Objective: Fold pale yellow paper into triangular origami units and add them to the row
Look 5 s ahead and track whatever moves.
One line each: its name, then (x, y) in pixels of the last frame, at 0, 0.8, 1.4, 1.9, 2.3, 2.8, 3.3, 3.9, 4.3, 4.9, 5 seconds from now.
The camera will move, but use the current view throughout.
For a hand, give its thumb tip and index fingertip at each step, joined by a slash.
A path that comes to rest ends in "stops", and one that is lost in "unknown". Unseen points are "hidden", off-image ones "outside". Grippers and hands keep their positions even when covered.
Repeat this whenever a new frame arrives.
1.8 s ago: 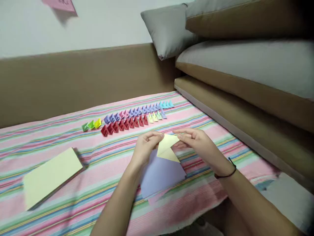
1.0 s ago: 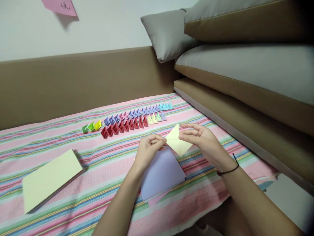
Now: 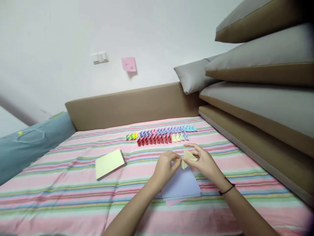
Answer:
pale yellow folded origami paper: (187, 159) (172, 170) (164, 165) (165, 170) (166, 172) (164, 173) (164, 175) (164, 174) (163, 172) (164, 170) (164, 170)
left hand: (181, 159)/(184, 162) (170, 164)/(172, 167) (160, 165)/(163, 164) (163, 167)/(163, 159) (167, 168)/(168, 169) (162, 167)/(163, 171) (163, 169)/(163, 173) (162, 169)/(163, 172) (161, 168)/(161, 171) (167, 174)/(165, 172) (166, 175)/(165, 173)
right hand: (185, 158)/(184, 146) (177, 171)/(170, 172) (170, 170)/(166, 170) (169, 168)/(173, 169) (170, 168)/(174, 171) (166, 174)/(167, 173) (166, 172)/(169, 175) (167, 169)/(172, 173) (170, 163)/(169, 172) (166, 172)/(168, 172) (166, 173)/(167, 171)

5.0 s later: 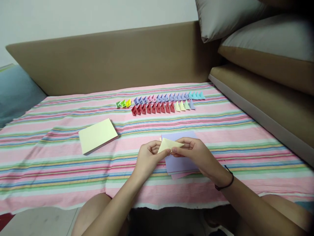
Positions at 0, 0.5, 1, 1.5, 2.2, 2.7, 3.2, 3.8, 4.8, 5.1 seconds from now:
pale yellow folded origami paper: (168, 145) (167, 146) (167, 148) (167, 150) (171, 147) (171, 148) (174, 147) (172, 146) (171, 153) (175, 156)
left hand: (173, 152)/(169, 148) (171, 151)/(168, 147) (173, 155)/(171, 151) (162, 143)/(162, 147) (165, 144)/(165, 144) (166, 146)/(165, 145) (166, 145)/(167, 142) (164, 149)/(170, 142) (179, 159)/(175, 159) (180, 161)/(177, 163)
right hand: (172, 149)/(172, 146) (178, 149)/(176, 140) (173, 154)/(172, 151) (173, 150)/(171, 148) (175, 146)/(174, 143) (174, 148)/(169, 144) (173, 149)/(169, 145) (179, 146)/(171, 141) (173, 150)/(170, 146) (174, 148)/(173, 151)

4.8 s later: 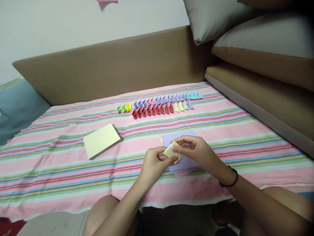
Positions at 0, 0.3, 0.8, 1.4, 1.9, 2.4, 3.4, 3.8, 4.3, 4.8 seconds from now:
pale yellow folded origami paper: (172, 151) (176, 154) (180, 157) (176, 155) (172, 147) (172, 150) (168, 152) (160, 150) (163, 149) (168, 150)
left hand: (180, 157)/(177, 157) (181, 159)/(178, 161) (180, 153)/(183, 160) (175, 151)/(175, 150) (170, 149)/(172, 148) (171, 163)/(178, 162) (162, 147)/(164, 149) (159, 143)/(159, 146) (159, 141)/(160, 144) (164, 145)/(164, 147)
right hand: (174, 149)/(171, 145) (174, 147)/(173, 150) (177, 142)/(175, 149) (177, 149)/(173, 148) (176, 150)/(173, 149) (189, 154)/(178, 154) (170, 156)/(168, 142) (160, 153)/(159, 146) (165, 152)/(168, 152) (165, 155)/(166, 151)

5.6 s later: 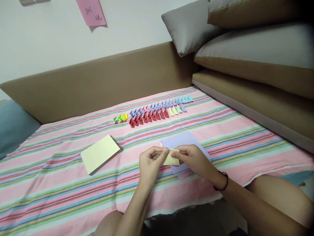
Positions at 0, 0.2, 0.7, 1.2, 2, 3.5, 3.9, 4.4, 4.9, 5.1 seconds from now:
pale yellow folded origami paper: (171, 157) (171, 157) (170, 158) (172, 160) (168, 157) (171, 156) (172, 154) (170, 168) (171, 165) (171, 162)
left hand: (169, 150)/(167, 151) (168, 150)/(167, 151) (168, 150)/(167, 151) (171, 152)/(170, 153) (165, 148)/(164, 151) (169, 155)/(171, 153) (162, 152)/(166, 148) (172, 157)/(168, 162) (171, 154)/(170, 161) (174, 156)/(170, 165)
right hand: (171, 154)/(174, 161) (172, 152)/(173, 161) (172, 149)/(175, 161) (172, 152)/(174, 155) (172, 157)/(167, 157) (176, 152)/(176, 155) (177, 151)/(177, 153) (173, 163)/(175, 166) (174, 162)/(175, 165) (174, 158)/(175, 162)

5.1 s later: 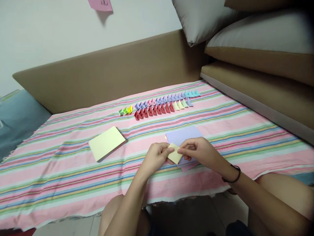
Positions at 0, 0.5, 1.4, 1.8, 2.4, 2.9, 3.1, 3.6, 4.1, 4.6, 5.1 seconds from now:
pale yellow folded origami paper: (175, 153) (174, 141) (174, 144) (171, 143) (174, 147) (177, 144) (178, 143) (178, 142) (178, 141) (179, 142) (180, 143)
left hand: (178, 148)/(173, 156) (182, 148)/(179, 145) (169, 140)/(168, 142) (166, 137)/(165, 136) (173, 143)/(173, 139) (178, 155)/(175, 139) (176, 150)/(177, 143) (174, 146)/(179, 142) (175, 144)/(175, 132) (175, 143)/(174, 134) (175, 143)/(175, 136)
right hand: (179, 150)/(179, 154) (179, 141)/(180, 144) (178, 143)/(179, 144) (177, 145)/(175, 143) (182, 150)/(176, 147) (186, 146)/(183, 145) (186, 144)/(184, 143) (187, 144)/(182, 142) (187, 141)/(183, 141) (185, 142)/(184, 140) (184, 140)/(186, 140)

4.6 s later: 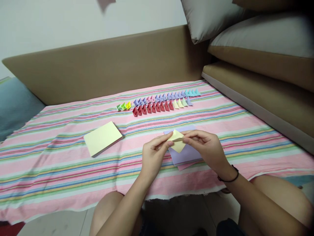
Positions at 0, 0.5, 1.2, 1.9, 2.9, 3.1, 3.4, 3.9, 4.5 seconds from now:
pale yellow folded origami paper: (177, 141) (178, 142) (178, 147) (179, 151) (179, 152) (175, 147) (177, 150) (177, 151) (174, 152)
left hand: (173, 142)/(172, 133) (174, 141)/(173, 134) (175, 142)/(174, 139) (183, 148)/(177, 146) (182, 149)/(177, 150) (177, 145)/(173, 145) (177, 147)/(175, 144) (176, 146)/(175, 146) (174, 144)/(172, 146)
right hand: (183, 140)/(183, 139) (182, 139)/(184, 139) (180, 142)/(180, 138) (180, 142)/(180, 144) (178, 143)/(176, 145) (177, 147)/(175, 140) (178, 147)/(176, 144) (175, 150)/(175, 142) (180, 144)/(172, 136)

